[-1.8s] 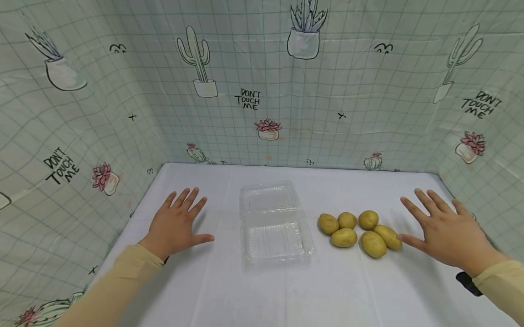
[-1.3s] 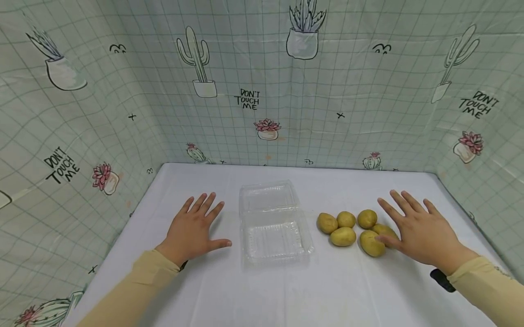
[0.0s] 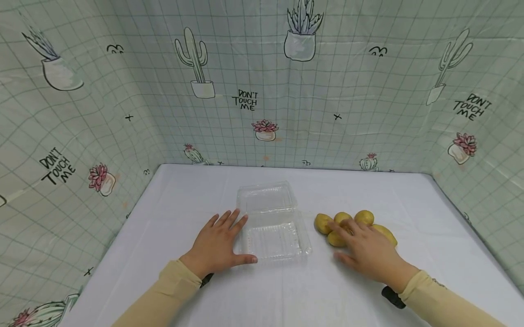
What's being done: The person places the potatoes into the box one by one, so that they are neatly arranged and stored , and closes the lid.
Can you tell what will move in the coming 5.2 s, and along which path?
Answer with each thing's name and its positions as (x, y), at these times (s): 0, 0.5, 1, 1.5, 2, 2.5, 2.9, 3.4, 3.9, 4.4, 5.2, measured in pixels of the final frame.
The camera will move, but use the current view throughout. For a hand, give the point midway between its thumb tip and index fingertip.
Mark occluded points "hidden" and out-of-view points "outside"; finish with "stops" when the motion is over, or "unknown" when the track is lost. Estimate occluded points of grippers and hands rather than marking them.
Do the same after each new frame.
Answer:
right hand: (333, 237) (334, 238) (334, 246) (336, 246) (336, 245) (337, 245) (337, 245) (337, 243) (338, 245) (338, 246) (337, 239)

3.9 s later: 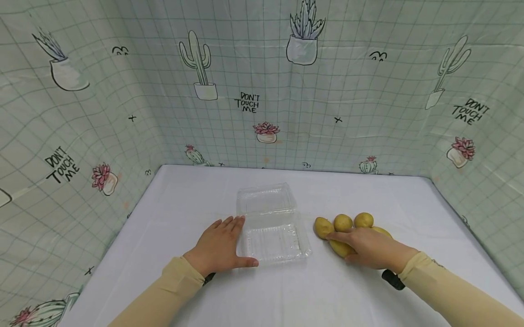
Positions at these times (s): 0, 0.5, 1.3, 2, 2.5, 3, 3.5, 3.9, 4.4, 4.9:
yellow potato: (341, 247) (341, 248) (340, 241) (284, 227) (273, 240) (277, 240) (268, 239) (264, 239) (259, 239) (257, 239)
right hand: (338, 247) (338, 248) (337, 240) (282, 228) (271, 238) (275, 239) (267, 238) (264, 236) (259, 236) (256, 235)

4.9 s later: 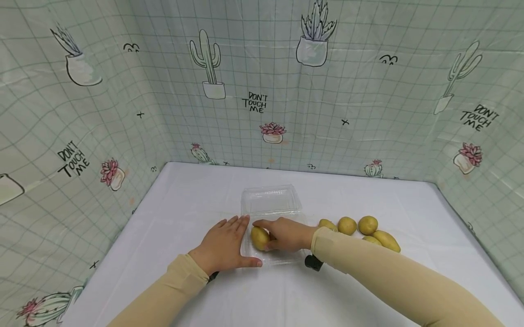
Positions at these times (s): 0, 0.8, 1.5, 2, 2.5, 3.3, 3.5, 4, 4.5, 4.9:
right hand: (261, 235) (260, 235) (297, 217) (329, 223) (331, 227) (327, 230) stops

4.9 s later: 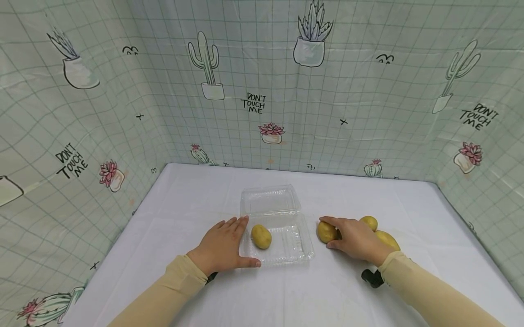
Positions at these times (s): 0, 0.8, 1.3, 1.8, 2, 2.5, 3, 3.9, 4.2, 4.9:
yellow potato: (327, 232) (329, 232) (328, 231) (325, 223) (321, 220) (304, 218) (291, 224) (279, 235) stops
right hand: (325, 230) (325, 230) (324, 230) (323, 223) (319, 220) (302, 219) (290, 224) (279, 235) stops

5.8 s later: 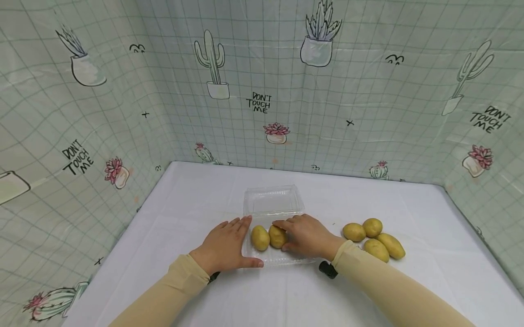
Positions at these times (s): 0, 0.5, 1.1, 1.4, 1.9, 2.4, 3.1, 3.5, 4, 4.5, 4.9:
large yellow potato: (376, 250) (376, 250) (376, 250) (376, 250) (376, 250) (373, 254) (369, 256) (368, 257) (369, 258) stops
right hand: (280, 236) (289, 231) (337, 234) (362, 243) (376, 251) (373, 252) (369, 254) (369, 254) (368, 255) stops

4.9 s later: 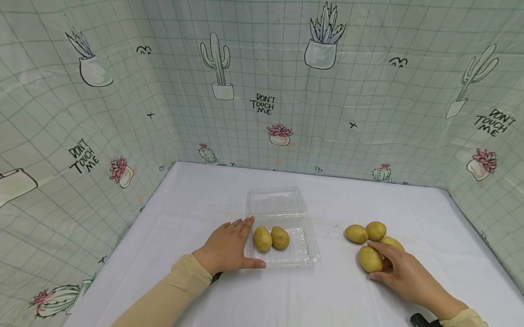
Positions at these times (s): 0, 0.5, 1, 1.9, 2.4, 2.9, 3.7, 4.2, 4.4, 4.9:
large yellow potato: (370, 260) (369, 259) (364, 254) (332, 233) (312, 227) (303, 228) (298, 233) (298, 235) stops
right hand: (368, 259) (367, 258) (363, 253) (332, 234) (312, 227) (302, 228) (299, 233) stops

